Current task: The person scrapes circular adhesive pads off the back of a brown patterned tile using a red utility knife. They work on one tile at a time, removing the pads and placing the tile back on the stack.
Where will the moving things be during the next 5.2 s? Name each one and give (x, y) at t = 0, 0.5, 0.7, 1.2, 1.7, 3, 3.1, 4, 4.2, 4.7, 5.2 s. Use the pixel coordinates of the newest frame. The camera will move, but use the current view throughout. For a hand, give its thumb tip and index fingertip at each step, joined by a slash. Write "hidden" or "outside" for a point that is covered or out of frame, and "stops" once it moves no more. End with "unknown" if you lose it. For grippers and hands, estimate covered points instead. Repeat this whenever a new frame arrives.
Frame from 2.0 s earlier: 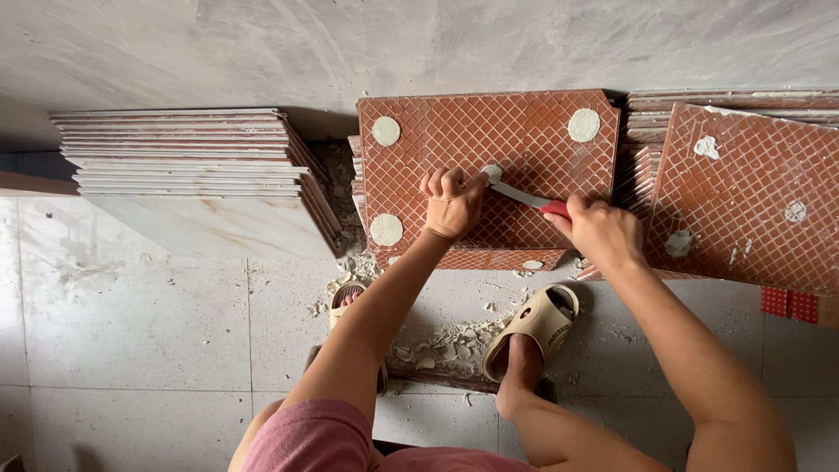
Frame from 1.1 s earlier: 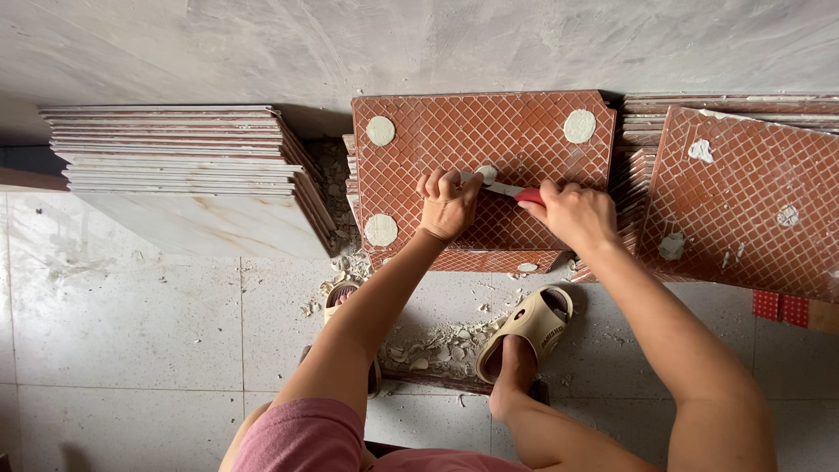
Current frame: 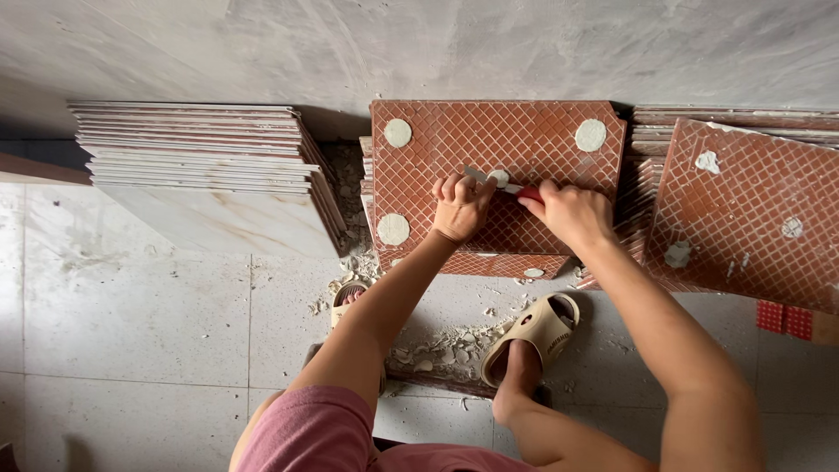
red utility knife: (523, 191) (539, 202) (528, 195) (525, 192) (529, 194) (524, 194) (535, 199) (527, 192) (552, 202) (539, 194) (537, 195)
right hand: (527, 202)/(555, 202) (541, 210)/(567, 213) (530, 203)/(557, 206) (527, 200)/(553, 201) (530, 203)/(559, 200) (526, 202)/(555, 202) (538, 210)/(567, 215) (528, 200)/(554, 202) (550, 211)/(578, 216) (540, 203)/(568, 204) (538, 204)/(568, 201)

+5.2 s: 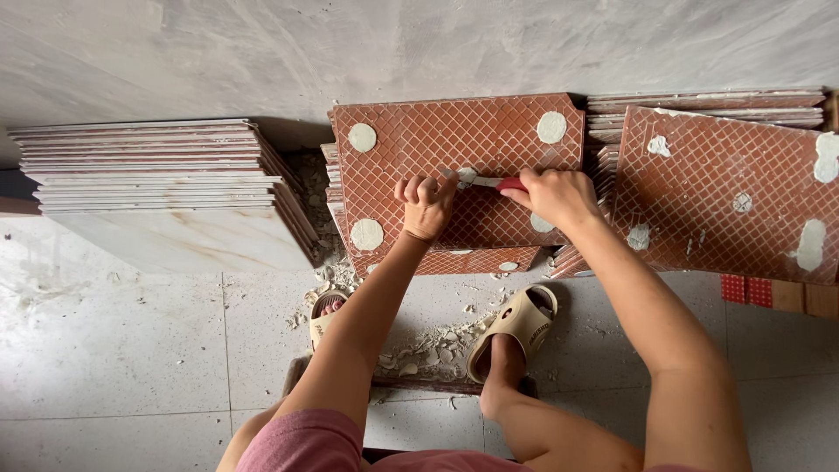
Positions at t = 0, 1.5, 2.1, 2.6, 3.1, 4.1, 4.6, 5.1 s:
left hand: (443, 178)/(461, 172) (453, 184)/(466, 175) (457, 185)/(467, 178) (457, 186)/(466, 178) (460, 186)/(467, 177) (453, 184)/(460, 175) (445, 180)/(454, 170) (448, 179)/(456, 168)
right hand: (507, 192)/(536, 187) (501, 184)/(525, 182) (501, 189)/(526, 186) (507, 189)/(532, 182) (513, 192)/(542, 192) (514, 192)/(542, 194) (508, 188)/(534, 186) (498, 180)/(529, 161)

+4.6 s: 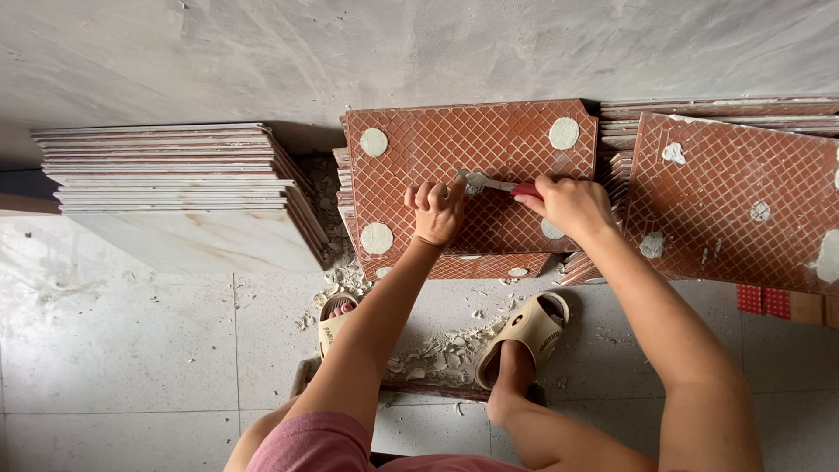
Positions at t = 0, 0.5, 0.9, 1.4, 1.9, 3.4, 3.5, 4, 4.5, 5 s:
red utility knife: (518, 189) (508, 178) (521, 186) (556, 201) (522, 222) (497, 198) (495, 197) (492, 194) (494, 207) (444, 209)
round white adhesive pad: (476, 180) (476, 180) (476, 180) (476, 180) (476, 180) (476, 180) (476, 180) (464, 165) hidden hidden
left hand: (456, 188)/(465, 178) (458, 187)/(466, 176) (455, 183)/(468, 176) (477, 177)/(478, 169) (467, 174)/(474, 170) (466, 171)/(470, 168) (464, 171)/(470, 163) (460, 164)/(457, 158) (369, 146)/(367, 145) (326, 210)/(313, 207)
right hand: (519, 196)/(545, 194) (509, 189)/(540, 170) (522, 196)/(552, 177) (556, 218)/(566, 229) (528, 233)/(526, 234) (500, 219)/(504, 187) (499, 220)/(504, 187) (494, 214)/(500, 180) (487, 221)/(494, 218) (440, 225)/(448, 214)

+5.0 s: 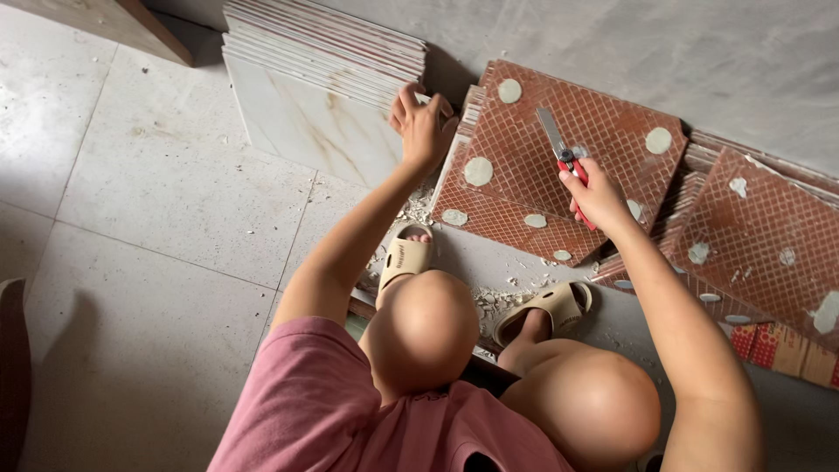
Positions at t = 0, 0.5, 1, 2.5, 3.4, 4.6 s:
red utility knife: (568, 161) (577, 163) (610, 180) (682, 236) (741, 255) outside
brown patterned tile with a cut corner: (572, 156) (572, 156) (572, 156) (604, 154) (604, 157) (669, 155)
left hand: (454, 123)/(446, 113) (486, 154)/(475, 135) (521, 129)/(511, 90) (533, 106)/(508, 60) (576, 109)/(565, 71) (576, 154)/(559, 157)
right hand: (561, 173)/(565, 169) (576, 177)/(578, 179) (607, 189)/(609, 194) (658, 241)/(663, 239) (688, 240)/(713, 243) outside

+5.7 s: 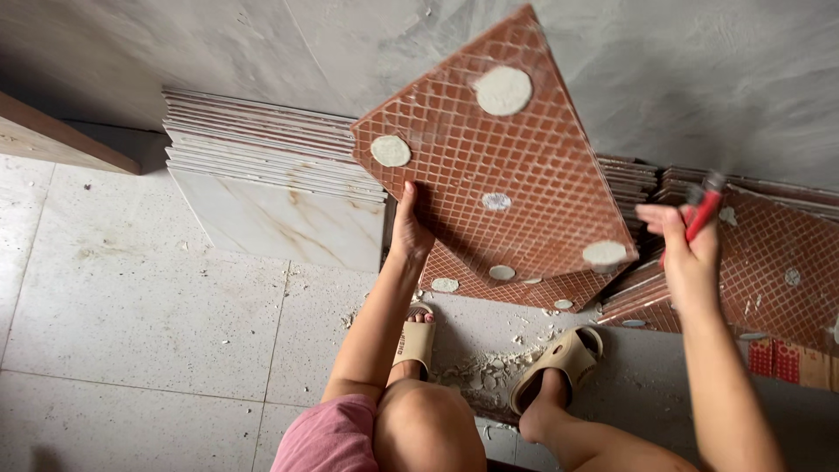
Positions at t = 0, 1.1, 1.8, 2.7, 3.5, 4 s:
red utility knife: (704, 208) (659, 235) (659, 209) (666, 197) (649, 262) (650, 241)
brown patterned tile with a cut corner: (496, 197) (497, 216) (507, 217) (514, 207) (523, 205) (533, 203)
left hand: (406, 185)/(425, 174) (432, 239)/(436, 235) (451, 253)/(434, 249) (465, 246)/(445, 242) (482, 250)/(442, 245) (467, 252)/(412, 240)
right hand: (667, 206)/(659, 214) (618, 231)/(639, 240) (622, 209)/(642, 209) (640, 190)/(651, 190) (620, 264)/(630, 265) (625, 256)/(645, 259)

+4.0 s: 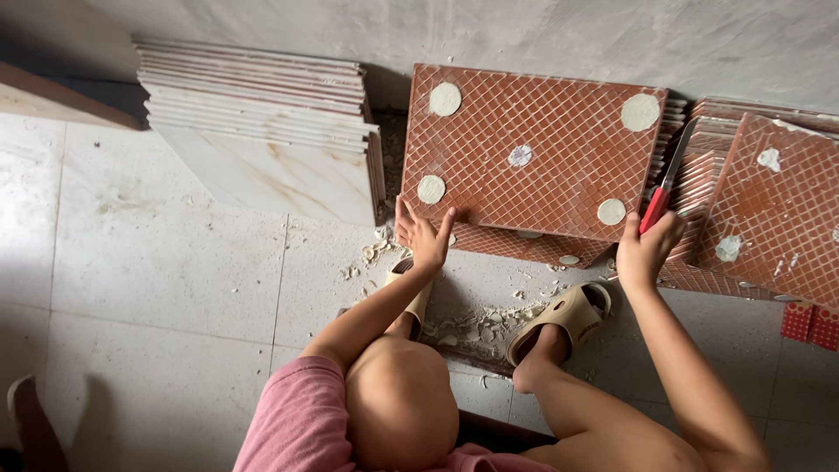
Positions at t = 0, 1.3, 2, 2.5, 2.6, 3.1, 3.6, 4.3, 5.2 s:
red utility knife: (659, 197) (480, 235) (490, 231) (490, 231) (491, 229) (488, 228) (489, 235) (482, 216) (464, 224)
brown patterned tile with a cut corner: (523, 155) (500, 176) stops
left hand: (456, 209)/(402, 198) (414, 213)/(421, 218) (410, 209)/(416, 212) (421, 222)/(417, 218) (421, 222)/(417, 217) (421, 221)/(417, 217) (420, 221)/(416, 216) (413, 207)/(414, 217) (410, 206)/(411, 218)
right hand: (630, 213)/(653, 217) (493, 249)/(500, 224) (497, 239)/(514, 226) (498, 241)/(515, 227) (498, 240)/(515, 226) (495, 239)/(514, 225) (497, 240)/(510, 243) (481, 230)/(490, 217) (469, 238)/(463, 205)

